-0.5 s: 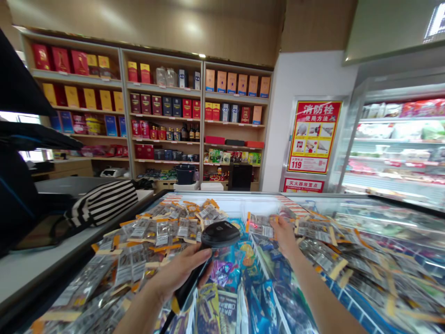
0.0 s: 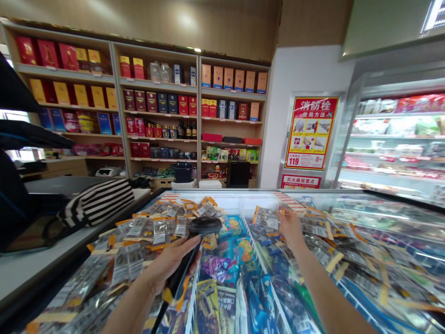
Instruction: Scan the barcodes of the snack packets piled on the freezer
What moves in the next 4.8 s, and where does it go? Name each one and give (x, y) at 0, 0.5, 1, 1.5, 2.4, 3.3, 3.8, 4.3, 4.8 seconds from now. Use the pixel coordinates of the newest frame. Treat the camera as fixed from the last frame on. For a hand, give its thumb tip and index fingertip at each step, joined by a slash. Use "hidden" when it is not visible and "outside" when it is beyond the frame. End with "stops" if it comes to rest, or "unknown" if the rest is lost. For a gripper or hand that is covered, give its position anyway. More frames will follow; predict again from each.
black and yellow barcode scanner: (193, 244) (180, 238) (174, 235) (178, 239) (187, 242) (177, 240) (186, 244) (185, 244) (177, 238)
clear snack packet with orange ends: hidden hidden (210, 229) (240, 232) (249, 216) (260, 227) hidden hidden hidden
clear snack packet with orange ends: hidden hidden (202, 245) (202, 245) (202, 245) (209, 244) (239, 217) (239, 218) (269, 211)
left hand: (201, 236)/(199, 252) (186, 229)/(189, 240) (180, 227)/(182, 239) (184, 230)/(186, 245) (191, 235)/(192, 248) (183, 232)/(187, 241) (191, 237)/(190, 253) (192, 238)/(192, 249) (185, 229)/(184, 243)

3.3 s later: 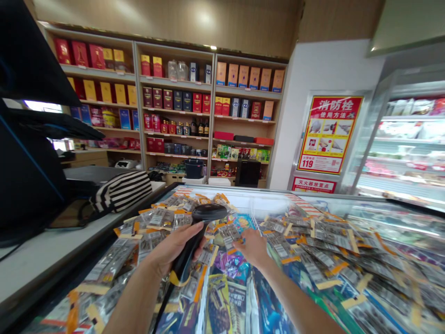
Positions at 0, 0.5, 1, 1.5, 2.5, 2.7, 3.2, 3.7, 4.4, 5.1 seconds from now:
black and yellow barcode scanner: (198, 231) (207, 236) (207, 236) (198, 229) (170, 235) (167, 246) (199, 245) (200, 248) (202, 250) (172, 240)
clear snack packet with orange ends: (232, 238) (261, 214) (261, 214) (289, 211) hidden hidden hidden hidden hidden hidden
clear snack packet with orange ends: hidden hidden hidden hidden (211, 223) (221, 222) (250, 220) (252, 221) (250, 222) (292, 217)
left hand: (204, 223)/(207, 233) (212, 230)/(210, 244) (214, 230)/(213, 240) (206, 221)/(205, 234) (178, 226)/(180, 239) (176, 234)/(176, 252) (205, 240)/(206, 253) (205, 245)/(206, 255) (207, 240)/(211, 254) (178, 230)/(182, 240)
right hand: (235, 243)/(242, 241) (263, 224)/(266, 224) (262, 224)/(265, 224) (292, 218)/(295, 215) (206, 225)/(212, 229) unknown

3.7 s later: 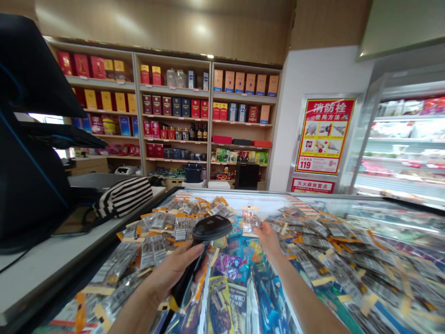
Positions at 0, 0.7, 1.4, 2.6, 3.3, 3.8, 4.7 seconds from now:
black and yellow barcode scanner: (200, 248) (202, 248) (173, 240) (161, 241) (205, 234) (212, 240) (215, 246)
clear snack packet with orange ends: (250, 222) (248, 223) (288, 216) hidden hidden hidden hidden
clear snack packet with orange ends: hidden hidden hidden hidden (252, 233) (261, 218) (270, 217)
left hand: (204, 244)/(205, 254) (205, 240)/(210, 253) (179, 231)/(183, 241) (164, 233)/(171, 252) (209, 225)/(213, 235) (214, 233)/(223, 240) (215, 239)/(219, 254)
right hand: (255, 227)/(255, 226) (253, 231)/(253, 229) (285, 221)/(289, 213) (180, 274)/(175, 270) (255, 232)/(255, 228) (264, 222)/(264, 214) (271, 221)/(270, 214)

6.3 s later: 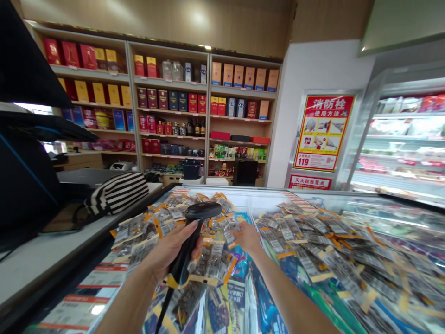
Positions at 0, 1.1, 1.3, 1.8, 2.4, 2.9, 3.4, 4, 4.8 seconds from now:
black and yellow barcode scanner: (193, 231) (198, 231) (197, 230) (194, 230) (202, 235) (204, 237) (194, 234) (183, 232) (145, 270)
clear snack packet with orange ends: (231, 230) (277, 202) (286, 211) hidden hidden hidden hidden hidden hidden
clear snack packet with orange ends: hidden hidden hidden (223, 220) (248, 215) (255, 213) (282, 209) hidden hidden
clear snack packet with orange ends: hidden hidden hidden hidden hidden hidden hidden (222, 253) (225, 241)
left hand: (200, 223)/(202, 232) (204, 223)/(203, 236) (203, 222)/(204, 234) (200, 220)/(201, 232) (207, 227)/(211, 241) (207, 229)/(213, 239) (199, 225)/(201, 239) (190, 225)/(193, 236) (153, 259)/(156, 274)
right hand: (234, 229)/(238, 228) (278, 206)/(282, 199) (290, 211)/(293, 202) (225, 222)/(223, 219) (250, 218)/(253, 216) (256, 215)/(258, 215) (285, 212)/(290, 204) (227, 241)/(238, 254) (237, 236)/(238, 236)

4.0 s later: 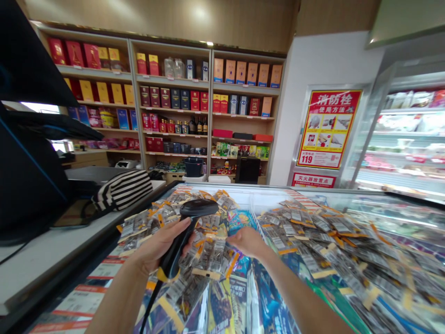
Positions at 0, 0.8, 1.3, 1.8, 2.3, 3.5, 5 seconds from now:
black and yellow barcode scanner: (186, 227) (150, 262) (189, 265) (190, 269) (202, 272) (204, 280) (206, 259)
clear snack packet with orange ends: (224, 249) (227, 237) (258, 218) (262, 218) (261, 217) (257, 229) (268, 223)
left hand: (192, 220)/(196, 231) (158, 252)/(160, 267) (196, 255)/(199, 273) (199, 259)/(199, 275) (207, 256)/(213, 270) (209, 263)/(217, 277) (212, 245)/(215, 258)
right hand: (229, 237)/(240, 249) (239, 232)/(240, 232) (270, 224)/(273, 226) (275, 222)/(277, 223) (267, 231)/(271, 229) (257, 231)/(260, 226) (270, 223)/(267, 219)

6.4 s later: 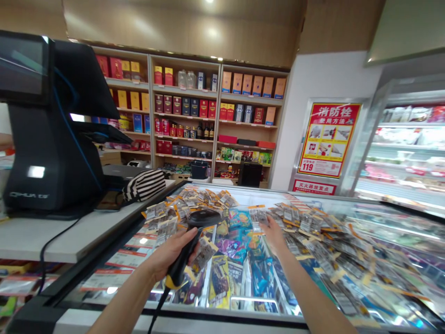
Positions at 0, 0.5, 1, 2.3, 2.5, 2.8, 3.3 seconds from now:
black and yellow barcode scanner: (193, 237) (219, 237) (193, 229) (199, 220) (218, 207) (214, 215) (218, 217)
clear snack packet with orange ends: (258, 219) (261, 217) (295, 210) hidden hidden hidden hidden
left hand: (198, 230)/(198, 243) (225, 229)/(226, 241) (198, 220)/(199, 232) (203, 213)/(205, 224) (221, 202)/(222, 212) (218, 210)/(218, 220) (222, 213)/(221, 223)
right hand: (261, 223)/(261, 216) (262, 224)/(261, 217) (300, 213)/(304, 208) (265, 208)/(264, 210) (270, 207)/(269, 208) (258, 219)/(258, 214) (263, 214)/(262, 211)

